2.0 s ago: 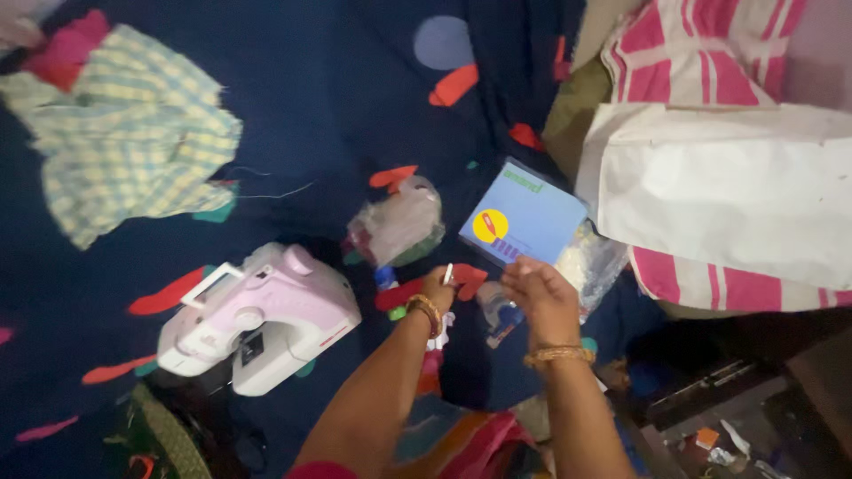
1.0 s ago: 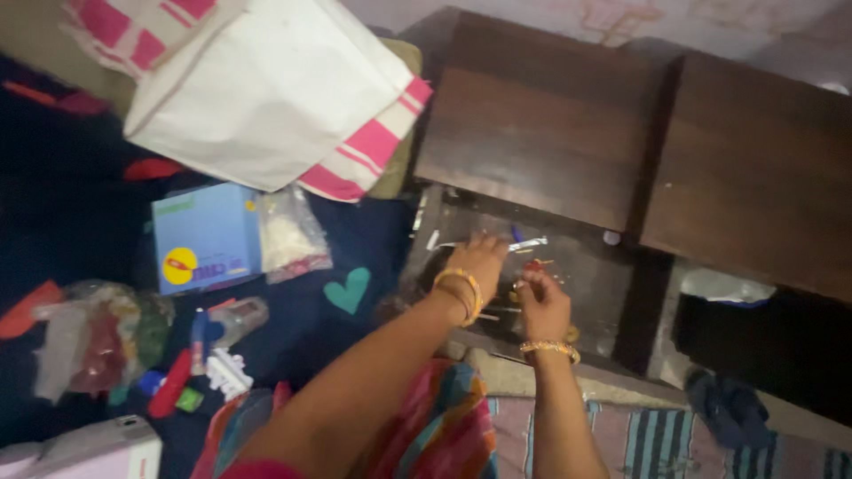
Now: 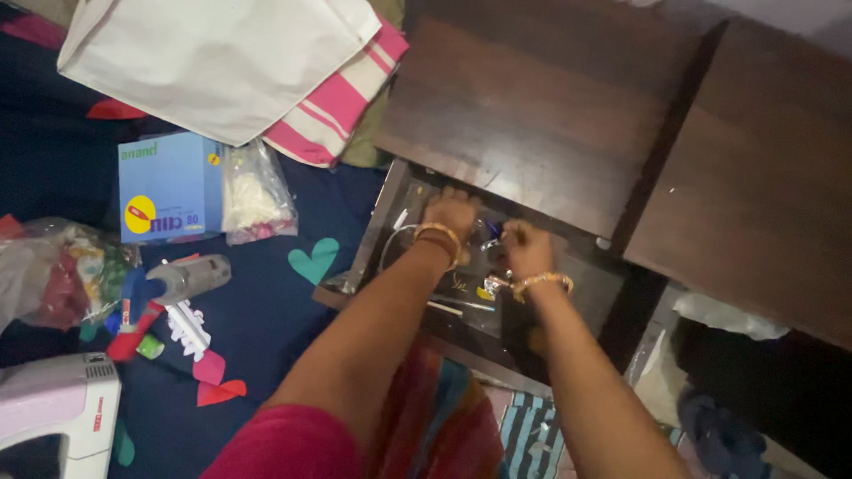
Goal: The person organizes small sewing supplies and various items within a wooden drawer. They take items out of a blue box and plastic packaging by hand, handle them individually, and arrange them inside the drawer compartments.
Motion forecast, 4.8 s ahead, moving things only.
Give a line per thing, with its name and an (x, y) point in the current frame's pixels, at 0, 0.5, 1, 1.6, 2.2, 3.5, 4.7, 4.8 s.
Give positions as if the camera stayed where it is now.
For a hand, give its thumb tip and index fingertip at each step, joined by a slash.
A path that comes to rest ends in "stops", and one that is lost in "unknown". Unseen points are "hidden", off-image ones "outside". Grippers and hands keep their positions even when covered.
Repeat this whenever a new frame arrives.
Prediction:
small metal pins: hidden hidden (418, 239) (408, 245) (403, 239) stops
left hand: (455, 256)/(470, 208) (469, 234)/(475, 215) (418, 246)/(413, 243) (404, 251)/(413, 248) (403, 246)/(409, 242) (396, 238)/(403, 242) stops
right hand: (502, 234)/(503, 230) (498, 237)/(500, 233) (470, 203)/(470, 191) (482, 218)/(490, 210) (463, 231)/(472, 229) (459, 217)/(466, 218) (450, 183)/(450, 175) (453, 190)/(455, 186)

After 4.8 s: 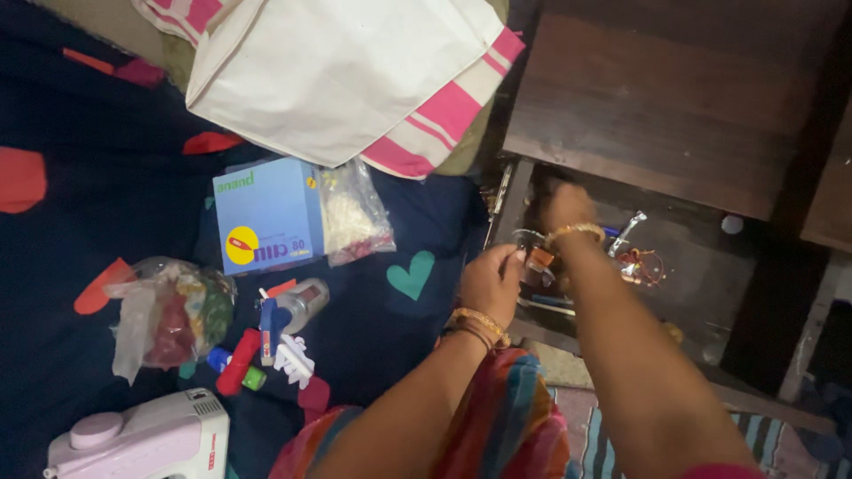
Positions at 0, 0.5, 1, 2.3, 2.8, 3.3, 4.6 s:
red beaded string: (640, 266) (640, 266) (640, 266) (640, 266) (633, 254) stops
small metal pins: (520, 249) (519, 251) (521, 251) hidden hidden hidden (576, 278)
left hand: (519, 253)/(518, 251) (517, 254)/(516, 250) (519, 255)/(516, 250) (531, 264)/(530, 260) (538, 270)/(530, 269) (539, 257)/(538, 254) (570, 285)/(581, 283)
right hand: (549, 192)/(548, 188) (567, 224)/(572, 206) (557, 213)/(560, 207) (661, 265)/(658, 260) (615, 255)/(622, 259) (660, 271)/(654, 264) (597, 285)/(597, 268)

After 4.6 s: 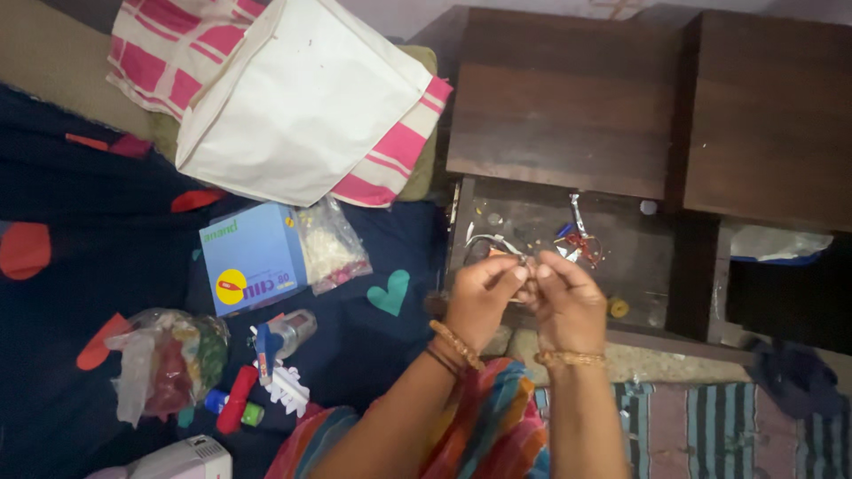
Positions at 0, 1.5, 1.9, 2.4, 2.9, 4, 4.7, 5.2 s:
small metal pins: (527, 267) (427, 274) (423, 280) (426, 280) (379, 341) hidden hidden hidden
left hand: (522, 271)/(531, 270) (415, 271)/(430, 277) (413, 276)/(427, 285) (415, 277)/(429, 283) (378, 343)/(388, 344) (457, 269)/(463, 261) (499, 273)/(494, 267) (511, 268)/(501, 248)
right hand: (545, 271)/(544, 258) (442, 277)/(441, 261) (439, 281)/(437, 267) (442, 284)/(439, 269) (389, 342)/(386, 343) (518, 265)/(515, 261) (554, 271)/(561, 264) (648, 242)/(652, 237)

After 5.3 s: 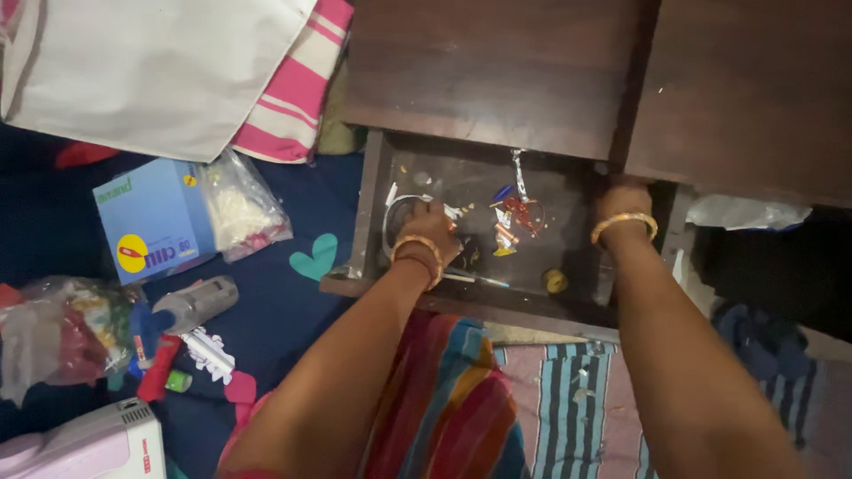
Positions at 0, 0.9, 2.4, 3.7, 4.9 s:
small orange and silver container: hidden (440, 205) (429, 189) (377, 243) (254, 349)
small round white cap: (600, 168) (595, 185) hidden hidden hidden
left hand: (456, 237)/(440, 211) (436, 201)/(436, 191) (422, 195)/(424, 183) (409, 252)/(411, 234) (269, 343)/(265, 339)
right hand: (609, 196)/(616, 193) (595, 192)/(606, 175) (549, 241)/(557, 238) (513, 220)/(521, 219) (272, 334)/(276, 335)

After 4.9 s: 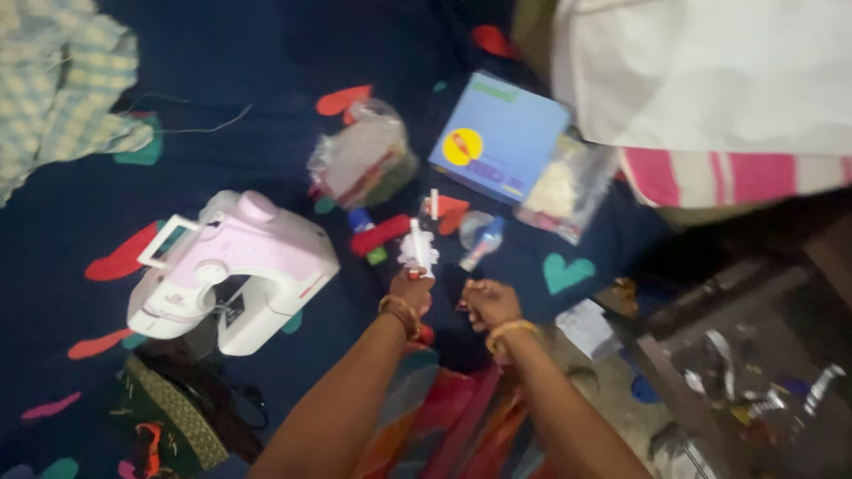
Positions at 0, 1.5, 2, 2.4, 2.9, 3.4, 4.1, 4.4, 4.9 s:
cream pen: hidden hidden hidden hidden (673, 416) (765, 308) (846, 382) outside (798, 294)
pen with light blue cap: hidden hidden hidden (668, 408) (779, 446) (778, 401) outside outside outside
dark blue pen cap: (757, 387) (757, 387) (757, 387) (757, 387) (757, 387) (784, 397) (835, 416) outside (790, 322)
small orange and silver container: (415, 273) hidden (407, 216) stops
left hand: (432, 281)/(426, 272) (732, 363)/(735, 368) (639, 360)/(636, 354) (635, 361)/(633, 354) (640, 373)/(645, 364) (709, 319)/(715, 304) (818, 378)/(809, 375) outside (794, 296)/(791, 292)
right hand: (466, 292)/(466, 295) (746, 387)/(737, 383) (669, 402)/(665, 396) (672, 423)/(669, 408) (747, 452)/(753, 456) (767, 421)/(768, 399) outside outside (851, 348)/(828, 328)

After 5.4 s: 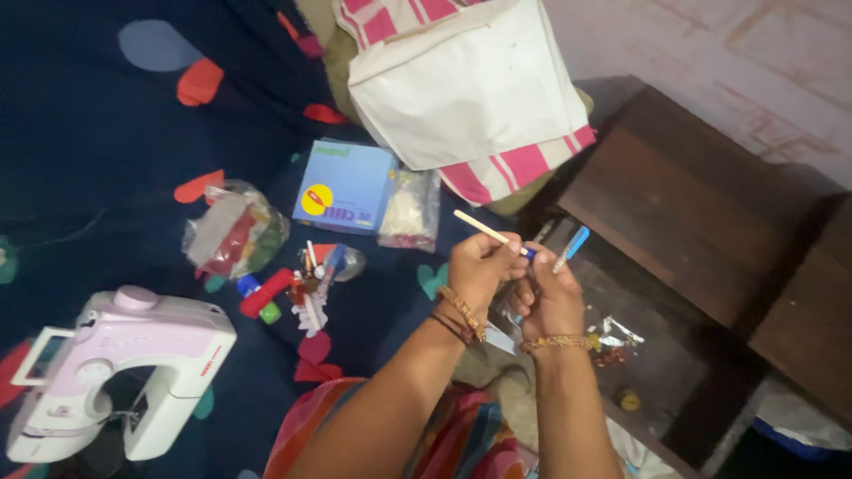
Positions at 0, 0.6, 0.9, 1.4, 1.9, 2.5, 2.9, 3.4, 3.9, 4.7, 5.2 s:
cream pen: (489, 232) (326, 188) (219, 197) (302, 252) (320, 236) stops
pen with light blue cap: (564, 257) (380, 195) (250, 204) (306, 244) stops
dark blue pen cap: (528, 253) (382, 217) hidden hidden hidden hidden hidden hidden hidden hidden hidden
curved white strip: (570, 301) (570, 301) (570, 301) (570, 301) (570, 301) (570, 301) (560, 302) (555, 248) (488, 239) (473, 249) (441, 280)
left hand: (515, 243)/(518, 242) (349, 198)/(368, 196) (254, 216)/(264, 208) (323, 270)/(324, 266) (309, 289)/(311, 295) (511, 270)/(518, 264) (535, 310)/(545, 289) (549, 239)/(567, 239) (479, 241)/(497, 235) (465, 253)/(482, 248) (435, 285)/(445, 280)
right hand: (542, 255)/(529, 249) (387, 198)/(379, 188) (268, 222)/(272, 220) (328, 264)/(334, 267) (368, 334)/(353, 314) (525, 280)/(519, 272) (613, 330)/(612, 327) (587, 317)/(587, 314) (571, 308)/(574, 299) (565, 273)/(566, 267) (554, 279)/(557, 275)

